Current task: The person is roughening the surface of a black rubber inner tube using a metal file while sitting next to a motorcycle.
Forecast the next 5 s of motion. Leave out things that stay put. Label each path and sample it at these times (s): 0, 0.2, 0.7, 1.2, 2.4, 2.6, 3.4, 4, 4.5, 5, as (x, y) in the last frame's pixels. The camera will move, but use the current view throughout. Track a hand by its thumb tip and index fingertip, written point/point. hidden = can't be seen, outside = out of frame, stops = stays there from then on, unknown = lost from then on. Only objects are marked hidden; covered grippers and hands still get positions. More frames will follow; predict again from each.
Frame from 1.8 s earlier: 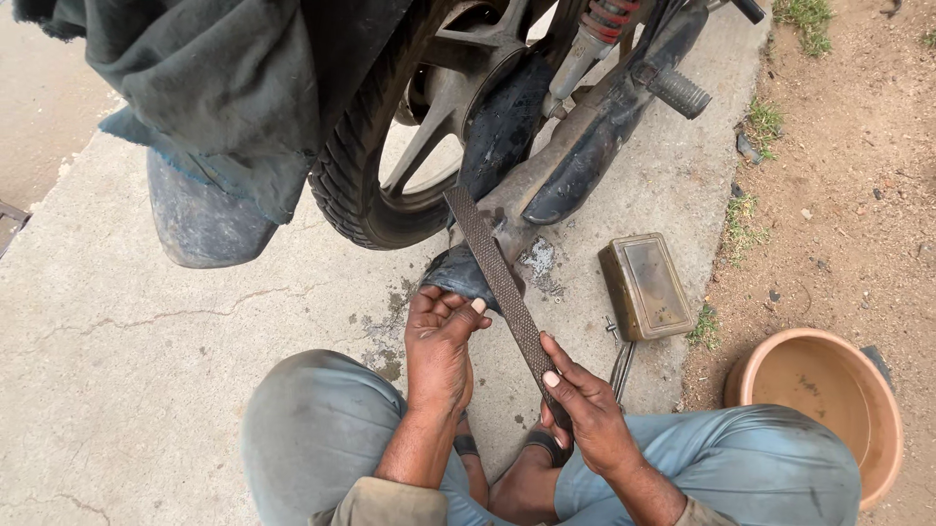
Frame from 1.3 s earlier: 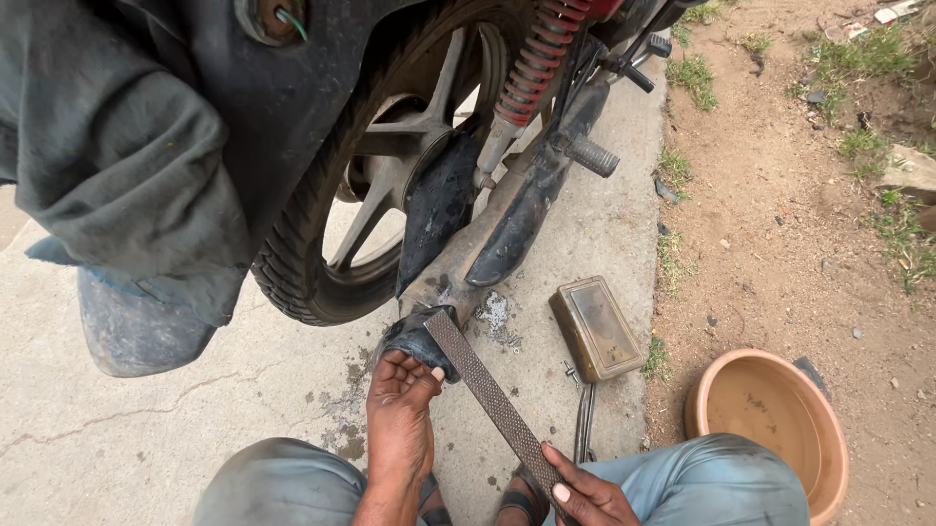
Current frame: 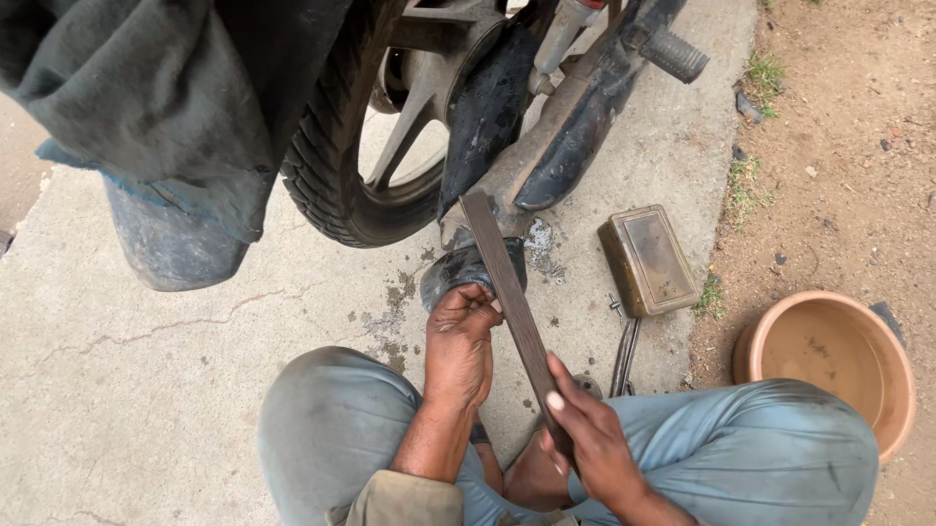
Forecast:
long metal file: (519, 317) (503, 184) (492, 205) (501, 256) (502, 197) (547, 282) (539, 333) (526, 320) (554, 365) (557, 372)
black rubber inner tube: (468, 272) (478, 276) (471, 281) (469, 279) (475, 278) (494, 280) (480, 275) stops
left hand: (497, 309)/(490, 290) (499, 306)/(492, 293) (502, 311)/(499, 297) (504, 311)/(499, 300) (513, 305)/(514, 296) (511, 309)/(509, 297) (508, 304)/(504, 298) (498, 304)/(498, 292) (507, 304)/(502, 288) (503, 310)/(495, 293)
right hand: (557, 407)/(549, 363) (535, 292)/(536, 248) (526, 303)/(524, 261) (537, 349)/(532, 308) (536, 304)/(537, 262) (594, 373)/(587, 329) (576, 415)/(568, 371) (561, 401)/(557, 360) (589, 440)/(580, 395) (602, 450)/(588, 401)

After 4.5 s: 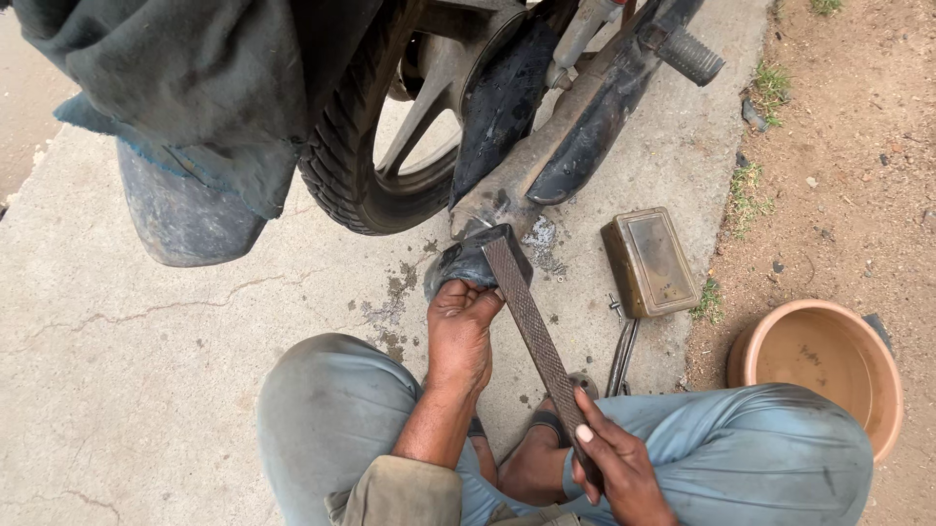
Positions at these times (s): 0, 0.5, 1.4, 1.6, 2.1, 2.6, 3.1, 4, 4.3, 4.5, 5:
long metal file: (546, 355) (548, 363) (533, 205) (552, 349) (543, 292) (507, 205) (498, 188) (546, 359) (511, 193) (554, 361) (565, 317)
black rubber inner tube: (472, 264) (468, 266) (484, 273) (477, 268) (491, 271) (478, 264) (485, 269) (478, 263) (487, 267) (481, 262) (496, 264)
left hand: (500, 293)/(495, 278) (495, 299)/(488, 282) (521, 296)/(521, 289) (508, 297)/(504, 285) (512, 298)/(508, 279) (500, 295)/(498, 280) (503, 297)/(504, 280) (507, 292)/(503, 278) (506, 295)/(507, 281) (506, 295)/(504, 284) (512, 294)/(512, 286)
right hand: (580, 428)/(571, 385) (592, 438)/(579, 392) (557, 298)/(556, 259) (592, 422)/(578, 376) (580, 376)/(573, 336) (542, 299)/(542, 259) (536, 286)/(534, 246) (580, 430)/(571, 391) (541, 296)/(538, 259) (593, 439)/(582, 396) (603, 391)/(593, 353)

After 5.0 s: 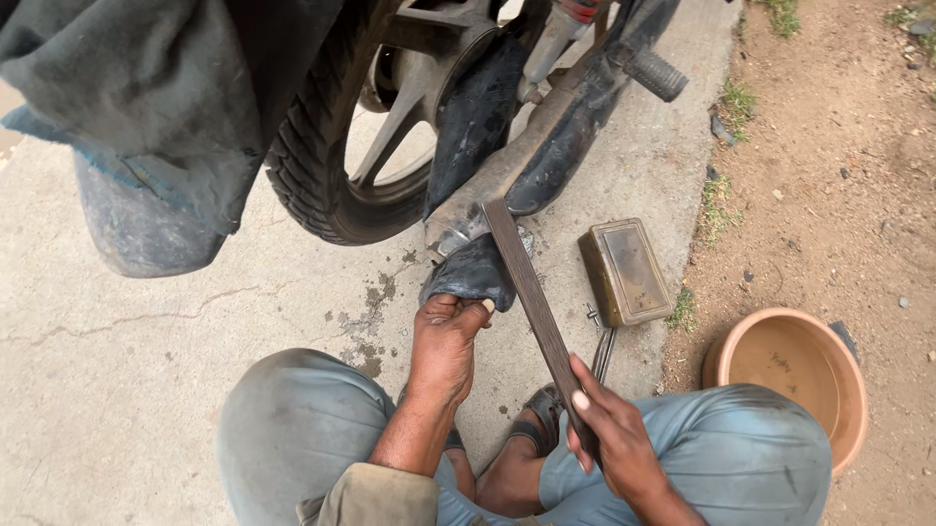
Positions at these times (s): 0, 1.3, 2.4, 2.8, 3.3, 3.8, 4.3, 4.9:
long metal file: (543, 326) (528, 367) (529, 218) (526, 218) (528, 212) (552, 193) (589, 183) (536, 195)
black rubber inner tube: (471, 276) (462, 286) (472, 317) (477, 323) (480, 322) (481, 316) (488, 307) (497, 309)
left hand: (488, 305)/(487, 298) (492, 314)/(491, 302) (446, 311)/(461, 325) (454, 297)/(463, 315) (454, 293)/(465, 302) (461, 288)/(469, 290) (463, 292)/(468, 296) (466, 305)/(490, 308)
right hand: (582, 399)/(572, 361) (561, 447)/(554, 406) (521, 312)/(509, 303) (518, 323)/(513, 322) (521, 316)/(514, 322) (527, 308)/(519, 320) (544, 299)/(537, 319) (529, 292)/(528, 308)

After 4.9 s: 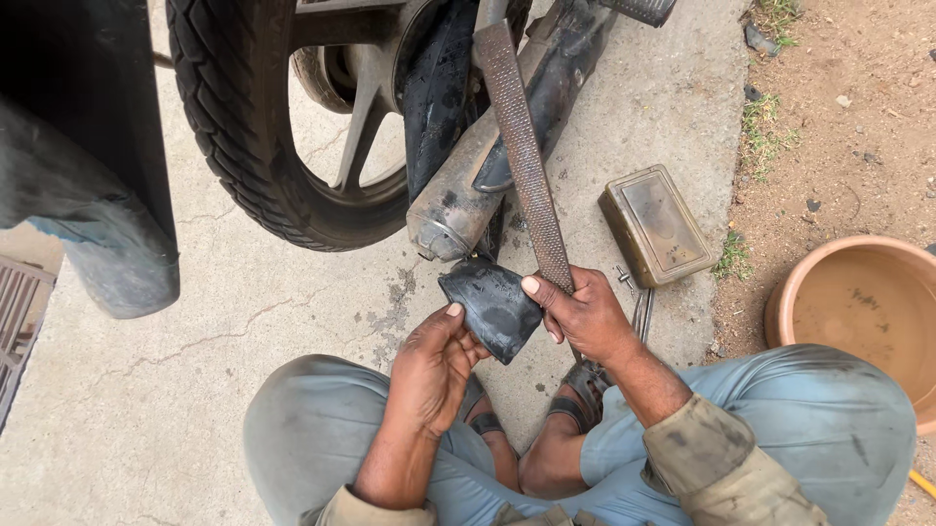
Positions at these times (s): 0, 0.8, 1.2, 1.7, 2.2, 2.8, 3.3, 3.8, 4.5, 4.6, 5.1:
long metal file: (526, 172) (531, 176) (523, 162) (544, 240) (548, 316) (514, 260) (455, 195) (459, 204) (504, 265) (552, 350) (556, 323)
black rubber inner tube: (493, 307) (495, 313) (489, 303) (478, 301) (458, 294) (470, 299) (456, 295) (460, 295) (465, 295) (468, 282) (469, 296)
left hand: (454, 308)/(482, 308) (469, 317)/(480, 317) (500, 344)/(476, 307) (492, 341)/(469, 305) (477, 329)/(460, 303) (492, 330)/(480, 316) (482, 325)/(472, 311) (492, 325)/(479, 308) (487, 323)/(475, 307) (487, 321)/(475, 306) (493, 324)/(484, 308)
right hand: (529, 284)/(533, 300) (526, 281)/(535, 298) (537, 271)/(544, 284) (601, 362)/(586, 346) (616, 418)/(611, 369) (577, 370)/(574, 322) (517, 313)/(515, 264) (516, 318)/(517, 272) (568, 370)/(565, 321) (619, 451)/(608, 402) (609, 417)/(603, 369)

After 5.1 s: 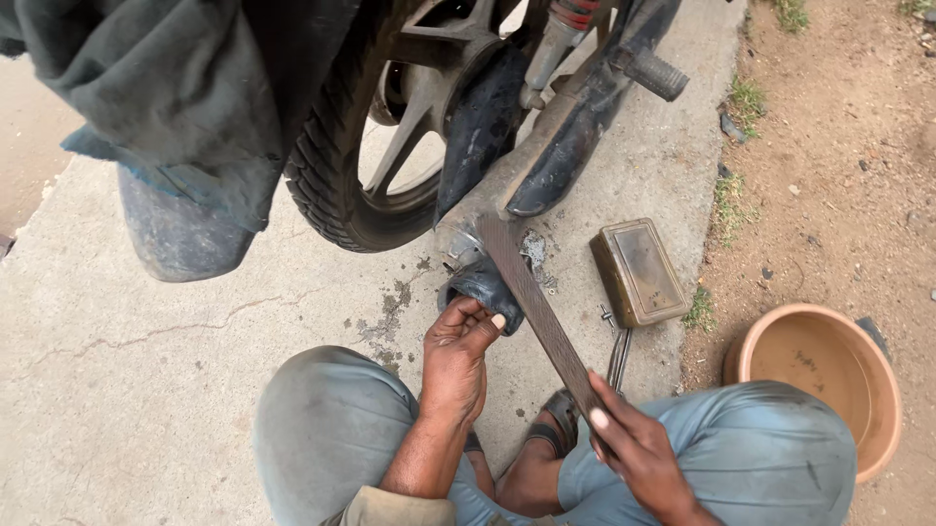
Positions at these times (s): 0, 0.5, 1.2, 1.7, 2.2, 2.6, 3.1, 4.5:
long metal file: (546, 329) (503, 220) (537, 327) (520, 269) (491, 205) (494, 253) (514, 314) (502, 229)
right hand: (592, 415)/(585, 374) (544, 327)/(547, 285) (593, 411)/(584, 372) (567, 371)/(566, 329) (534, 325)/(536, 284) (535, 354)/(534, 313) (553, 411)/(552, 366) (552, 331)/(551, 290)

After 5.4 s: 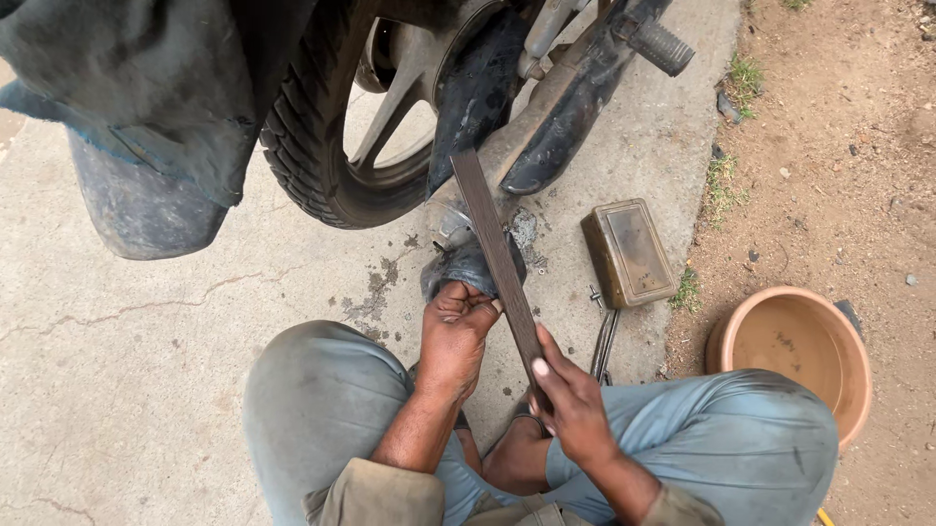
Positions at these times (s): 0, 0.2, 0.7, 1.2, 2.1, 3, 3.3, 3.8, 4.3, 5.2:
long metal file: (505, 278) (497, 183) (494, 184) (484, 225) (545, 355) (636, 249) (573, 277) (546, 343) (514, 203) (510, 291)
left hand: (499, 303)/(499, 291) (496, 302)/(495, 287) (499, 302)/(498, 295) (491, 306)/(487, 296) (489, 305)/(486, 298) (483, 313)/(482, 291) (492, 309)/(480, 285) (488, 304)/(481, 292) (503, 308)/(499, 299) (502, 309)/(495, 303)
right hand: (541, 371)/(537, 333) (536, 302)/(539, 261) (524, 311)/(526, 269) (523, 330)/(523, 292) (592, 435)/(580, 395) (595, 350)/(607, 353) (590, 371)/(577, 360) (597, 419)/(591, 448) (553, 313)/(541, 341) (545, 381)/(537, 407)

